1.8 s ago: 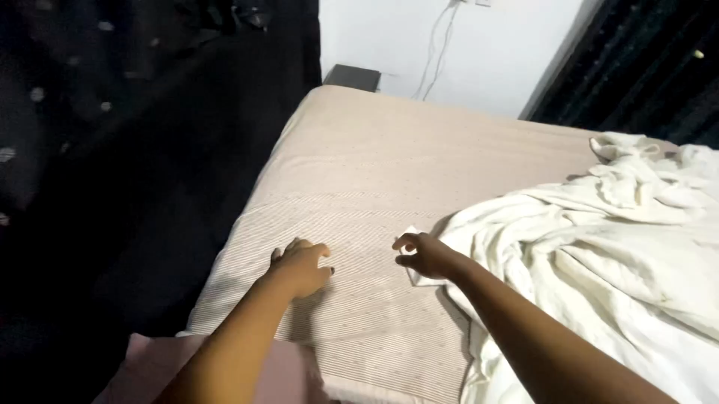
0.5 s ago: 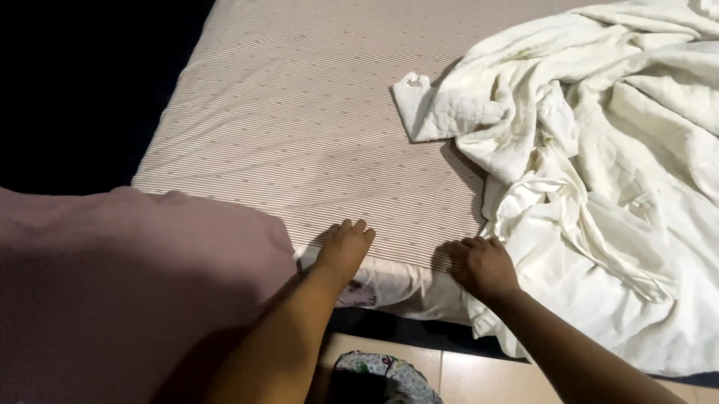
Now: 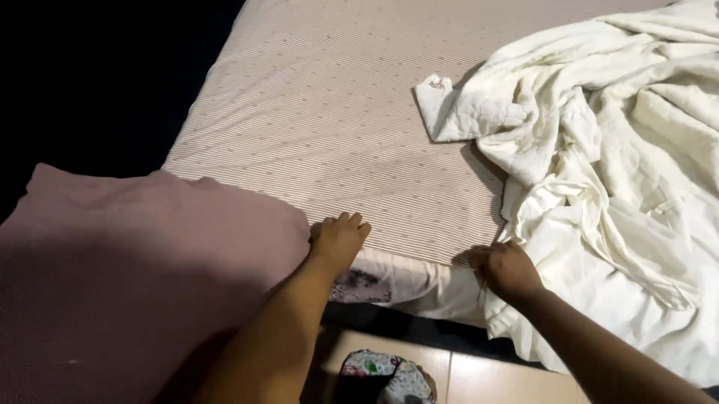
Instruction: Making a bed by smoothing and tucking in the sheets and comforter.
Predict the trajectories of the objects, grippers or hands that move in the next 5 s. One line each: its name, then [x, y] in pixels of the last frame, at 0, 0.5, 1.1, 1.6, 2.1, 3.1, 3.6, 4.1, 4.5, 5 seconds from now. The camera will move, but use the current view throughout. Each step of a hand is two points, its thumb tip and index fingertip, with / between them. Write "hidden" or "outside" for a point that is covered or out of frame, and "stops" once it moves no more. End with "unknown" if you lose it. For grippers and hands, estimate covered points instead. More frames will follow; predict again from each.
beige striped bed sheet: [343, 129] [344, 119] [361, 23] stops
left hand: [345, 251]/[361, 231] [354, 272]/[363, 261] [432, 256]/[443, 230] [619, 209]/[624, 178] outside outside outside outside outside outside
right hand: [480, 266]/[475, 262] [487, 297]/[485, 285] [514, 234]/[505, 226] outside/[697, 192] outside outside outside outside outside outside

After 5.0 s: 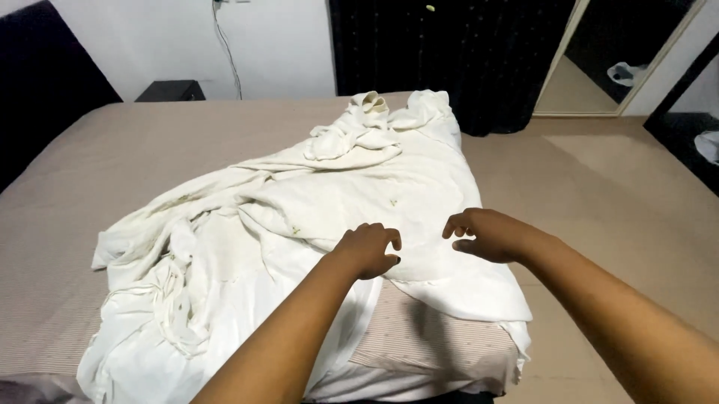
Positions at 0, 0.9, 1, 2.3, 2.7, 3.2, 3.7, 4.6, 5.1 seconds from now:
left hand: [395, 262]/[393, 249] [437, 246]/[427, 237] [455, 258]/[443, 249] [538, 371]/[520, 365] [550, 321]/[532, 319] [557, 295]/[540, 293] [546, 305]/[529, 301] [494, 248]/[481, 250] [435, 284]/[411, 292]
right hand: [455, 246]/[449, 236] [487, 215]/[474, 210] [495, 214]/[481, 210] [532, 281]/[515, 282] [545, 239]/[528, 241] [555, 232]/[539, 233] [550, 255]/[535, 257] [484, 162]/[473, 165] [466, 168]/[456, 171]

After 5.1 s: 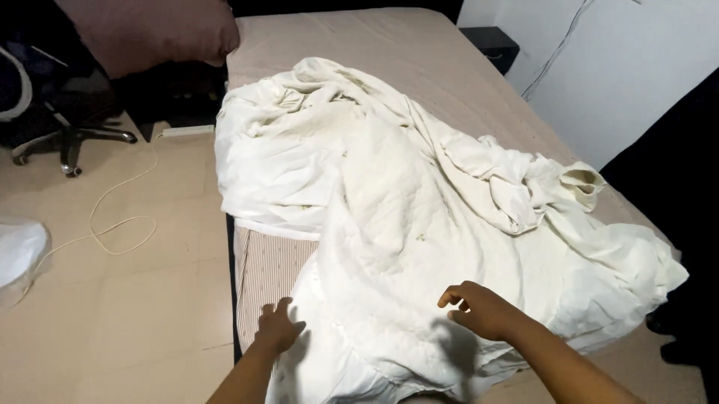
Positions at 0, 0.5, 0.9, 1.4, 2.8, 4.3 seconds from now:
white quilted comforter: [421, 230] [421, 230] [423, 222] [422, 224] [436, 215] [351, 202]
left hand: [305, 325]/[292, 299] [333, 310]/[307, 296] [347, 284]/[338, 283] [361, 266]/[356, 273] [392, 302]/[379, 281] [293, 268]/[302, 242]
right hand: [451, 317]/[444, 305] [416, 291]/[412, 286] [407, 295]/[400, 291] [402, 306]/[395, 297] [425, 272]/[412, 254] [312, 211]/[304, 195]

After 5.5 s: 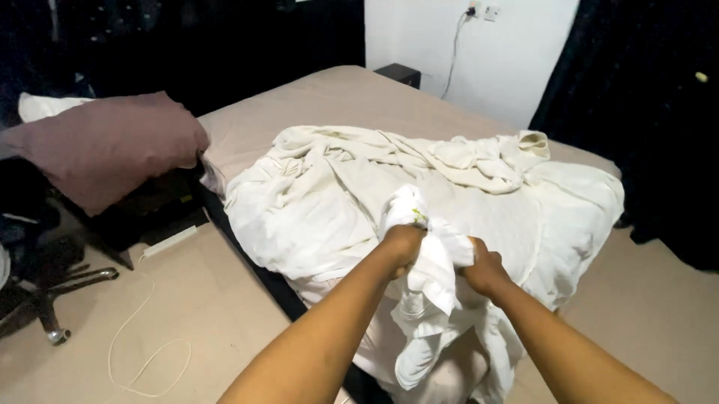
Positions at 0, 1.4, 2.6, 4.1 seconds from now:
white quilted comforter: [421, 219] [418, 247] [404, 234] [404, 234]
left hand: [423, 229]/[424, 240] [342, 292]/[336, 301] [458, 255]/[455, 254] [572, 202]/[568, 203]
right hand: [453, 269]/[464, 236] [490, 375]/[487, 380] [516, 269]/[505, 263] [671, 186]/[652, 185]

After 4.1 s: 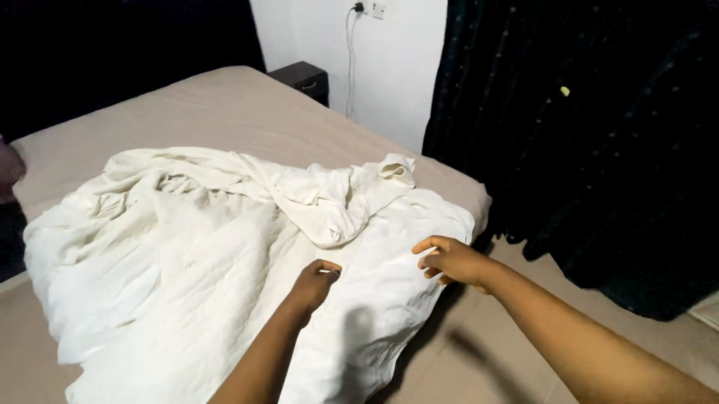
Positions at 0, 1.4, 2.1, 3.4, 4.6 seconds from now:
white quilted comforter: [242, 264] [242, 264] [242, 264] [261, 278] [262, 264]
left hand: [337, 274]/[339, 273] [392, 206]/[391, 204] [398, 191]/[394, 190] [403, 194]/[400, 194] [423, 171]/[417, 174]
right hand: [422, 264]/[414, 257] [457, 184]/[448, 182] [437, 183]/[429, 183] [393, 191]/[393, 199] [394, 145]/[383, 157]

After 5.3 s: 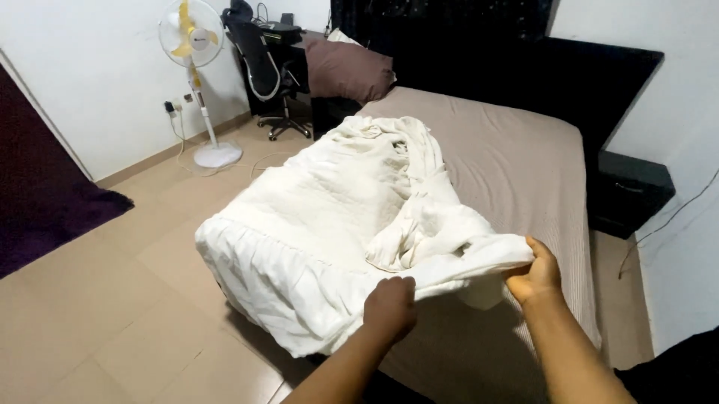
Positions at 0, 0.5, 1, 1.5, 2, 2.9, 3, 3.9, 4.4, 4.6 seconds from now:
white quilted comforter: [354, 224] [366, 240] [376, 246] [367, 251] [366, 244] [358, 255] [360, 254] [360, 275] [366, 285] [368, 285]
left hand: [405, 306]/[407, 297] [448, 326]/[440, 307] [500, 371]/[484, 298] [473, 311]/[457, 307] [478, 345]/[483, 331] [447, 290]/[446, 289] [442, 291]/[436, 275] [491, 386]/[497, 368] [457, 305]/[438, 291] [444, 302]/[424, 289]
right hand: [530, 237]/[516, 237] [500, 301]/[485, 297] [483, 309]/[473, 312] [463, 288]/[466, 298] [463, 279]/[456, 279] [459, 317]/[446, 318] [457, 293]/[449, 310] [514, 294]/[503, 281] [484, 341]/[485, 340] [501, 355]/[502, 353]

